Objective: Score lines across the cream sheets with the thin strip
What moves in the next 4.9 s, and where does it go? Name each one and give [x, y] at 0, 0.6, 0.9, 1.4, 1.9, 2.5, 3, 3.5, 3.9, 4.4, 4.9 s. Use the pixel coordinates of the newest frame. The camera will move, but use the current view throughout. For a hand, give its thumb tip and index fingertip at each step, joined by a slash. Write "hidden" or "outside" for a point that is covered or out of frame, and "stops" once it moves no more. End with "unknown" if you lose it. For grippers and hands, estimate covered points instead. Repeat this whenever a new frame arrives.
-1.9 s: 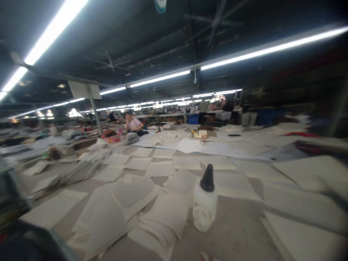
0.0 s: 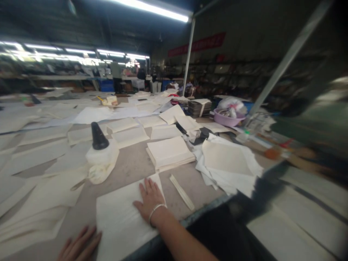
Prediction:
cream rectangular sheet: [128, 217] [126, 221] [131, 218] [134, 216] [133, 210] [131, 214] [132, 210] [136, 213] [136, 215] [130, 216] [135, 216]
right hand: [133, 202]/[141, 184] [132, 202]/[139, 183] [128, 213]/[130, 195] outside [115, 253]/[121, 220] [146, 249]/[158, 215] [133, 213]/[142, 191] [123, 210]/[126, 193] [137, 197]/[140, 182] [130, 202]/[136, 185] [147, 189]/[155, 175]

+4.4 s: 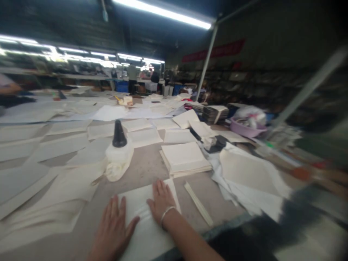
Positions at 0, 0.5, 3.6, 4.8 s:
right hand: [146, 206]/[151, 189] [163, 194]/[170, 180] [178, 185]/[177, 182] [120, 252]/[122, 221]

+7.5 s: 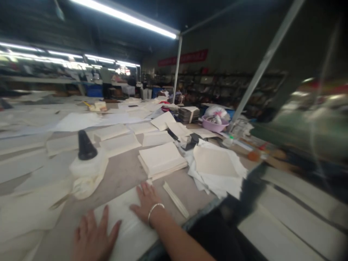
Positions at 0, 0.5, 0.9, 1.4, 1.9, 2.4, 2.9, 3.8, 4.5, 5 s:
cream rectangular sheet: [126, 226] [132, 226] [130, 230] [124, 222] [125, 224] [112, 226] [120, 252] [116, 237] [117, 234] [114, 240]
left hand: [117, 227]/[106, 210] [132, 227]/[127, 210] [114, 234]/[103, 215] [111, 234]/[100, 215] [100, 227]/[89, 218] [63, 241]/[71, 241] outside [87, 235]/[77, 221] [105, 244]/[100, 224] [98, 255]/[93, 234]
right hand: [130, 207]/[138, 187] [140, 207]/[147, 190] [140, 207]/[148, 190] [124, 208]/[129, 191] [148, 203]/[156, 184] [153, 207]/[150, 206] [166, 220]/[161, 216] [140, 211]/[143, 195] [129, 201]/[139, 183] [130, 238]/[139, 206]

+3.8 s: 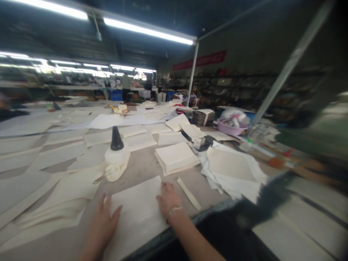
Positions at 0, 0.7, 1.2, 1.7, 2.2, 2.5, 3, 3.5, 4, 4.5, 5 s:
cream rectangular sheet: [138, 214] [138, 212] [136, 216] [139, 208] [141, 207] [136, 211] [137, 216] [143, 221] [136, 220] [137, 217] [137, 217]
thin cream strip: [189, 194] [189, 194] [189, 194] [189, 194] [190, 188] [184, 191] [180, 189] [187, 193] [182, 192] [175, 180] [166, 178]
left hand: [118, 206]/[110, 197] [129, 218]/[125, 203] [124, 225]/[120, 209] [137, 211]/[129, 198] [144, 207]/[141, 193] [154, 197]/[155, 186] [153, 189]/[153, 181] [155, 186]/[153, 188] [158, 206]/[161, 194] stops
right hand: [158, 197]/[160, 185] [148, 188]/[156, 175] [150, 216]/[156, 194] [152, 218]/[158, 193] [189, 193]/[192, 183] [185, 192]/[186, 189] [181, 198]/[179, 182] [189, 191]/[185, 182] [186, 197]/[185, 192] [180, 189]/[175, 180] [171, 186]/[168, 184]

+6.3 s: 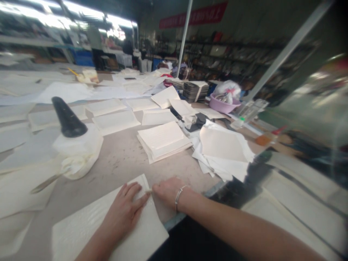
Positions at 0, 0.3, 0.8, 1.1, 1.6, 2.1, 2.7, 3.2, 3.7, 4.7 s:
thin cream strip: [152, 190] [147, 178] [146, 175] [148, 182] [148, 180] [150, 186] [154, 202] [147, 178] [153, 200] hidden
left hand: [139, 204]/[150, 195] [139, 205]/[150, 198] [140, 208]/[152, 200] [141, 208]/[151, 198] [140, 208]/[150, 202] [142, 211]/[153, 207] [144, 226]/[156, 213] [142, 227]/[157, 215] stops
right hand: [159, 193]/[157, 192] [156, 186]/[153, 183] [154, 180]/[151, 177] [155, 185]/[154, 184] [155, 186]/[153, 184] [158, 192]/[155, 190] [163, 207]/[160, 204] [156, 186]/[151, 183] [163, 208]/[160, 202] unknown

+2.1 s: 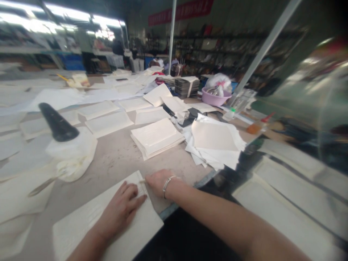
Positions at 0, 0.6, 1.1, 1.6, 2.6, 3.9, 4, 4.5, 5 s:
cream rectangular sheet: [108, 223] [106, 226] [107, 224] [106, 223] [106, 225] [104, 230] stops
thin cream strip: [144, 181] [148, 195] [141, 174] [148, 194] hidden [153, 209] [150, 213] [153, 210] [151, 220]
left hand: [137, 205]/[147, 200] [141, 218]/[150, 205] [138, 219]/[152, 207] [138, 218]/[152, 207] [139, 219]/[151, 209] [139, 227]/[145, 225] [139, 227]/[145, 226] [140, 227]/[144, 226] [137, 227]/[144, 223]
right hand: [152, 186]/[150, 184] [156, 199]/[153, 196] [149, 181]/[145, 178] [156, 200]/[154, 195] unknown

